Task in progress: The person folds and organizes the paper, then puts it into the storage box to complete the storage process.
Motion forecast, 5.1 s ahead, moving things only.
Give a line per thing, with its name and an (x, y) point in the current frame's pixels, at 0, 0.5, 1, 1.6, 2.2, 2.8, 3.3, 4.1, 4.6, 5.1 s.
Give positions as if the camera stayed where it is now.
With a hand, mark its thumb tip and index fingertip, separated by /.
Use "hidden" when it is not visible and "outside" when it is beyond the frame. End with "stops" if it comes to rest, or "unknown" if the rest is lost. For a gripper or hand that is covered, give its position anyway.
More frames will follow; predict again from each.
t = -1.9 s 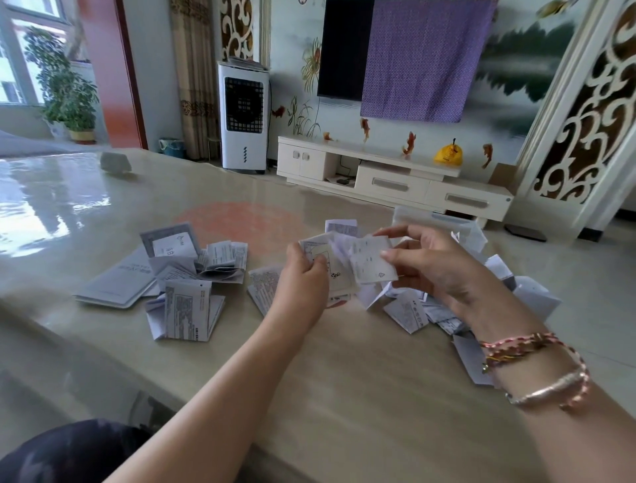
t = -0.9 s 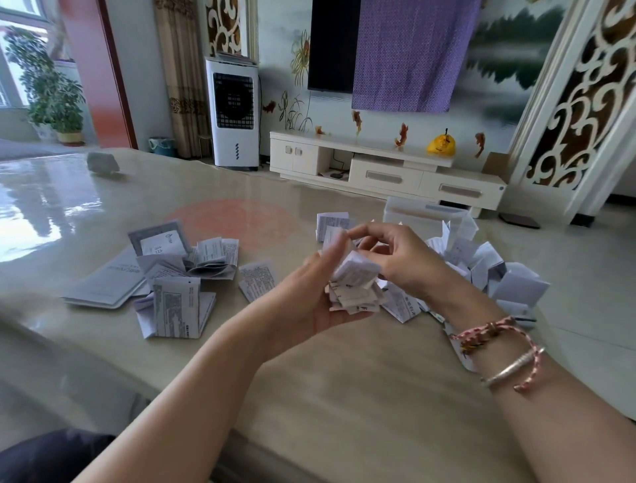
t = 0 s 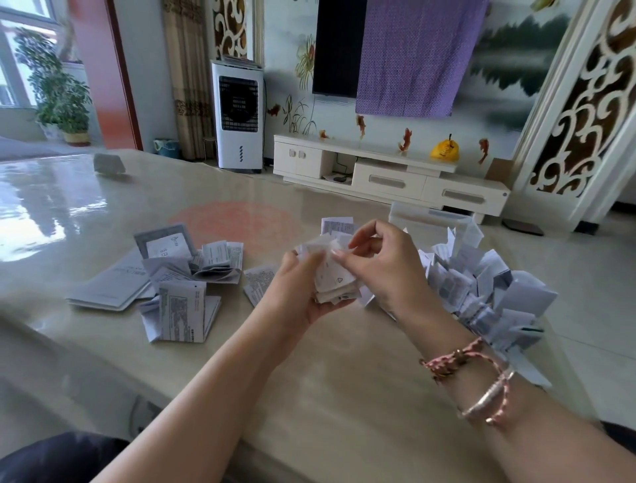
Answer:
stack of folded paper leaflets: (331, 274) (300, 252) (288, 237) (300, 250) (306, 242) (311, 246) (317, 244) (306, 242) (332, 250) (351, 251)
folded white leaflet with small logo: (334, 271) (299, 248) hidden hidden hidden hidden hidden hidden hidden hidden
folded leaflet with fine print: (337, 226) (326, 228) (316, 212) (297, 240) (305, 236) (310, 239) hidden hidden hidden hidden
small folded printed leaflet: hidden hidden hidden hidden hidden (386, 220) (323, 238) (306, 238) hidden hidden
small folded printed leaflet: hidden hidden hidden hidden hidden hidden hidden (371, 213) (338, 242) (352, 246)
left hand: (322, 254)/(338, 249) (295, 240)/(293, 235) (286, 230)/(285, 222) (284, 228)/(293, 226) (288, 223)/(297, 227) (293, 224)/(300, 229) (297, 221)/(312, 218) (300, 225)/(297, 224) (319, 223)/(323, 227) (344, 227)/(341, 231)
right hand: (332, 250)/(352, 246) (330, 228)/(329, 224) (308, 205)/(308, 202) (330, 221)/(319, 221) (409, 232)/(420, 208) (400, 205)/(394, 202) (324, 228)/(333, 224) (378, 209)/(373, 211) (337, 241)/(350, 228) (366, 241)/(372, 245)

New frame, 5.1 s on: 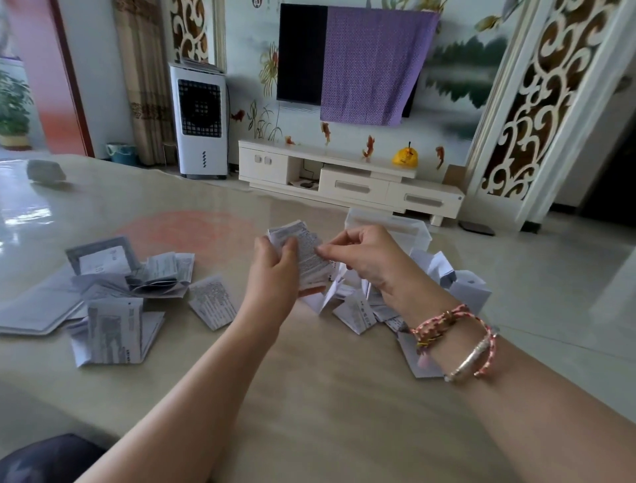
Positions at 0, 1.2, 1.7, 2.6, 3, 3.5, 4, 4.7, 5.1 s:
stack of folded paper leaflets: (301, 259) (362, 297) (277, 319) (34, 297) (72, 287) (89, 300) (65, 307) outside outside
plain folded white paper: hidden (412, 266) (282, 304) (25, 293) hidden hidden hidden hidden hidden
folded leaflet with grey printed panel: (115, 331) (115, 331) (115, 331) (182, 263) (95, 288) (99, 295) (69, 303) hidden hidden
flat folded leaflet with text: (213, 302) (213, 302) (213, 302) (213, 302) (213, 302) (220, 306) (160, 264) outside hidden
left hand: (293, 236)/(292, 239) (366, 274)/(358, 274) (261, 255)/(270, 271) (7, 269)/(17, 263) (38, 253)/(67, 250) (72, 262)/(82, 271) (42, 270)/(52, 282) outside outside
right hand: (315, 249)/(322, 253) (426, 268)/(422, 273) (275, 293)/(266, 288) (202, 256)/(204, 262) (113, 289)/(113, 294) (197, 304)/(214, 284) (170, 257)/(163, 258) (85, 241)/(106, 232) (33, 268)/(64, 260)

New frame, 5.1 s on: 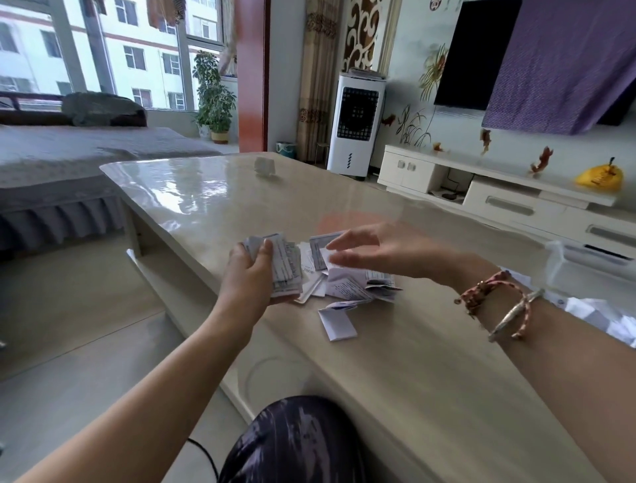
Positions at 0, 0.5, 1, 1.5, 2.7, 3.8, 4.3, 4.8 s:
stack of folded paper leaflets: (277, 266) (283, 265) (337, 255) (430, 277) (468, 299) (435, 287) (454, 295) (473, 325)
bunch of folded instruction leaflets: (343, 274) (350, 252) (421, 218) (581, 275) (547, 331) (568, 329) (582, 339) (559, 325)
left hand: (267, 237)/(267, 245) (277, 235)/(276, 246) (338, 213)/(330, 233) (428, 241)/(419, 251) (504, 290)/(473, 280) (467, 280)/(453, 268) (473, 289)/(459, 291) (481, 301)/(487, 303)
right hand: (329, 256)/(325, 249) (350, 255)/(341, 241) (423, 213)/(424, 196) (575, 291)/(589, 284) (539, 320)/(532, 302) (561, 319)/(540, 288) (583, 330)/(555, 298) (547, 315)/(511, 307)

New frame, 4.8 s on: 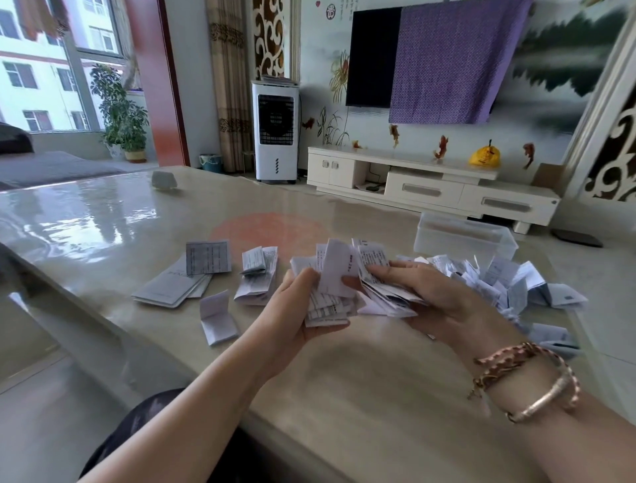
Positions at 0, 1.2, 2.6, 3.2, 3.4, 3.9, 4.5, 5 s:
stack of folded paper leaflets: (323, 294) (332, 298) (323, 298) (331, 307) (329, 303) (324, 305) (338, 309) (328, 307)
bunch of folded instruction leaflets: (380, 279) (361, 266) (362, 267) (365, 261) (352, 276) (364, 295) (369, 245) (358, 288)
left hand: (322, 271)/(336, 273) (337, 268)/(355, 269) (318, 255)/(345, 267) (333, 286)/(358, 288) (323, 277)/(350, 279) (327, 277)/(350, 281) (340, 281)/(356, 285) (334, 281)/(356, 282)
right hand: (368, 273)/(350, 272) (355, 255)/(347, 245) (356, 266)/(346, 254) (361, 251)/(357, 241) (348, 277)/(344, 276) (351, 303)/(349, 290) (361, 268)/(361, 247) (335, 300)/(342, 294)

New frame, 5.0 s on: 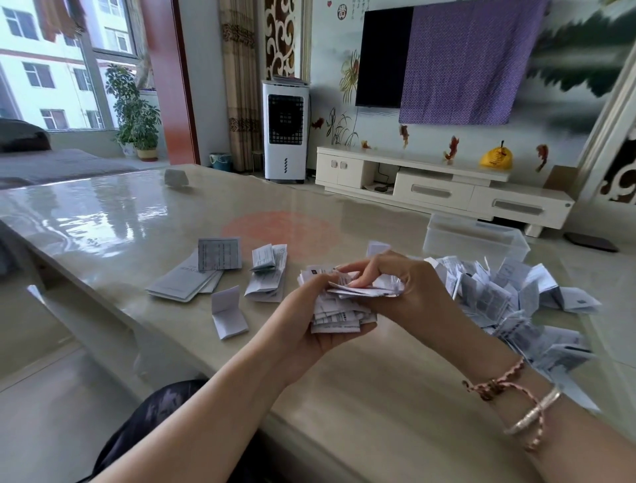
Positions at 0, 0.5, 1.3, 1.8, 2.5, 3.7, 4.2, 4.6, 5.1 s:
stack of folded paper leaflets: (338, 304) (318, 292) (345, 288) (355, 298) (336, 287) (347, 297) (356, 288) (371, 305) (373, 303)
bunch of folded instruction leaflets: (368, 286) (324, 280) hidden hidden hidden hidden hidden hidden hidden
small folded leaflet with bold characters: hidden (443, 315) (443, 315) (443, 315) (443, 315) hidden (439, 320) (390, 286) (391, 298)
left hand: (344, 279)/(366, 281) (310, 253)/(330, 262) (358, 281)/(336, 256) (362, 298)/(357, 246) (338, 284)/(350, 270) (337, 265)/(370, 282) (355, 275)/(360, 269) (377, 286)/(383, 284) (383, 291)/(393, 289)
right hand: (344, 298)/(352, 291) (335, 280)/(324, 259) (346, 291)/(340, 275) (348, 315)/(346, 280) (332, 297)/(347, 259) (375, 302)/(345, 279) (450, 310)/(414, 304) (400, 272)/(388, 265) (388, 280)/(390, 248)

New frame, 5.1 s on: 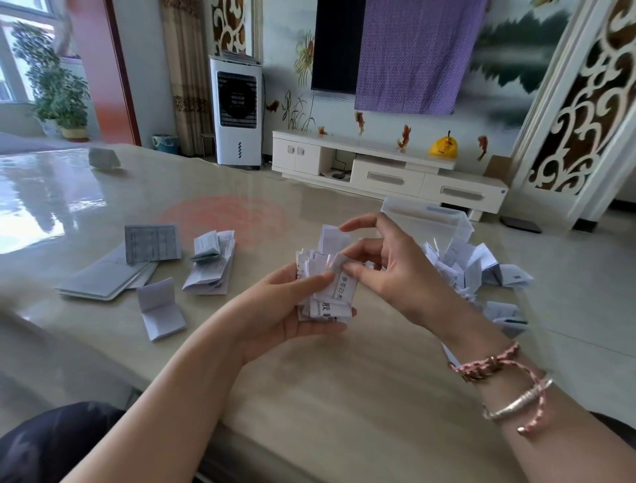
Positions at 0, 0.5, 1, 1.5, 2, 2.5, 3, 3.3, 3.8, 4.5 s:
stack of folded paper leaflets: (324, 289) (279, 273) (272, 271) (273, 269) (282, 268) (274, 265) (263, 267) (293, 272) (280, 262) (307, 265)
small folded leaflet with bold characters: (340, 282) (287, 266) (277, 263) (279, 261) hidden hidden hidden hidden hidden hidden
blank folded white paper: (334, 239) (334, 239) (328, 238) (320, 230) (291, 254) (275, 253) hidden hidden hidden hidden
blank folded white paper: hidden hidden hidden (301, 278) (301, 278) (301, 278) (311, 265) (282, 237) (259, 232) (296, 254)
left hand: (333, 275)/(345, 273) (292, 269)/(291, 257) (283, 267)/(276, 259) (284, 267)/(278, 261) (286, 262)/(301, 258) (281, 255)/(287, 261) (270, 258)/(266, 252) (293, 261)/(305, 265) (283, 242)/(302, 253) (307, 239)/(324, 255)
right hand: (340, 264)/(340, 230) (333, 240)/(330, 213) (335, 228)/(332, 224) (328, 222)/(320, 214) (304, 260)/(294, 250) (321, 244)/(298, 233) (327, 258)/(331, 253) (306, 240)/(324, 237) (279, 261)/(282, 250) (350, 261)/(321, 268)

